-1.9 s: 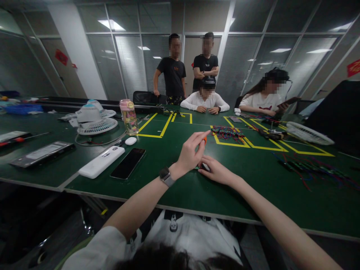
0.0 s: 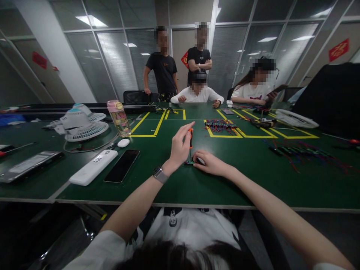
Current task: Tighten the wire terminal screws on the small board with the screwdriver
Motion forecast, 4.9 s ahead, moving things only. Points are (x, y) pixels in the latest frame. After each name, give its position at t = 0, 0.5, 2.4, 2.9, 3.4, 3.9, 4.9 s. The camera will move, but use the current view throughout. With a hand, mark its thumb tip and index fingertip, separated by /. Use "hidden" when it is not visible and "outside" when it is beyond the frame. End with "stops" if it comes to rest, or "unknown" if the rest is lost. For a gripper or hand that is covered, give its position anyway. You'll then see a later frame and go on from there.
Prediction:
orange-handled screwdriver: (191, 143) (192, 141) (189, 142) (190, 143) (191, 142) (192, 144) (193, 150)
left hand: (190, 131)/(197, 124) (190, 130)/(197, 122) (189, 129)/(193, 123) (188, 129)/(193, 123) (190, 130)/(195, 124) (197, 135)/(200, 127) (198, 141)/(205, 130)

